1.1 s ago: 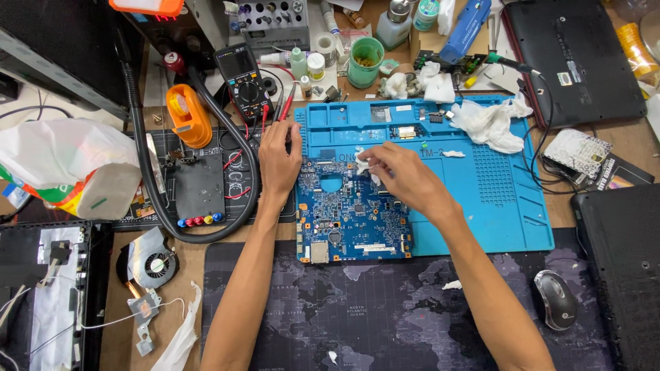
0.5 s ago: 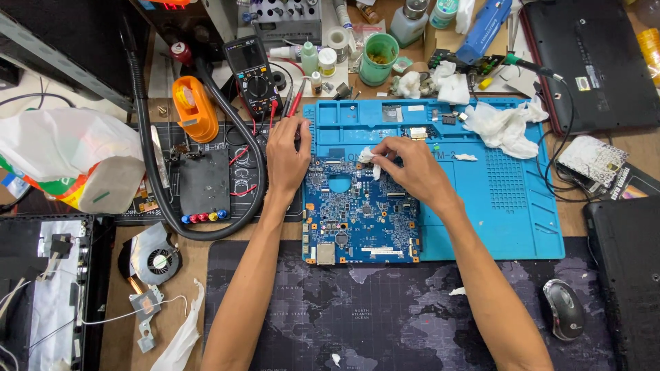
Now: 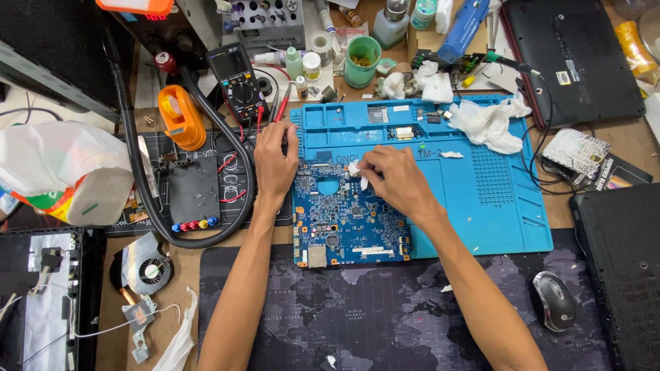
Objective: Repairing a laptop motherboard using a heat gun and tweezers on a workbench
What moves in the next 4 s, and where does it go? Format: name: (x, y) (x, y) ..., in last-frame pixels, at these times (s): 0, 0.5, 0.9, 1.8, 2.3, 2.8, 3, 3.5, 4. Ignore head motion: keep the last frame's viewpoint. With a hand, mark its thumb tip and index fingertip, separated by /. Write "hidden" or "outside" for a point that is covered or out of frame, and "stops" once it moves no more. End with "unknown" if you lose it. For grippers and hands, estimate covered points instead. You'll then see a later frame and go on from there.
blue laptop motherboard: (351, 215) (351, 215) (351, 215) (354, 214) (371, 215) (475, 184) (627, 139) (607, 83) (572, 70)
small crumpled white tissue: (357, 171) (374, 178) (403, 137) stops
left hand: (292, 126)/(298, 130) (291, 126)/(298, 131) (296, 131)/(301, 135) (314, 204)/(320, 187) (327, 207)/(342, 198) (425, 176)/(450, 155) (473, 175)/(489, 162) (536, 200)/(544, 203) (559, 204)/(561, 212)
right hand: (363, 169)/(364, 173) (381, 180)/(381, 176) (426, 189)/(430, 159) (408, 213)/(409, 196) (433, 219)/(433, 194) (569, 216)/(567, 194) outside/(655, 179) (634, 136)/(637, 136) (598, 108)/(608, 106)

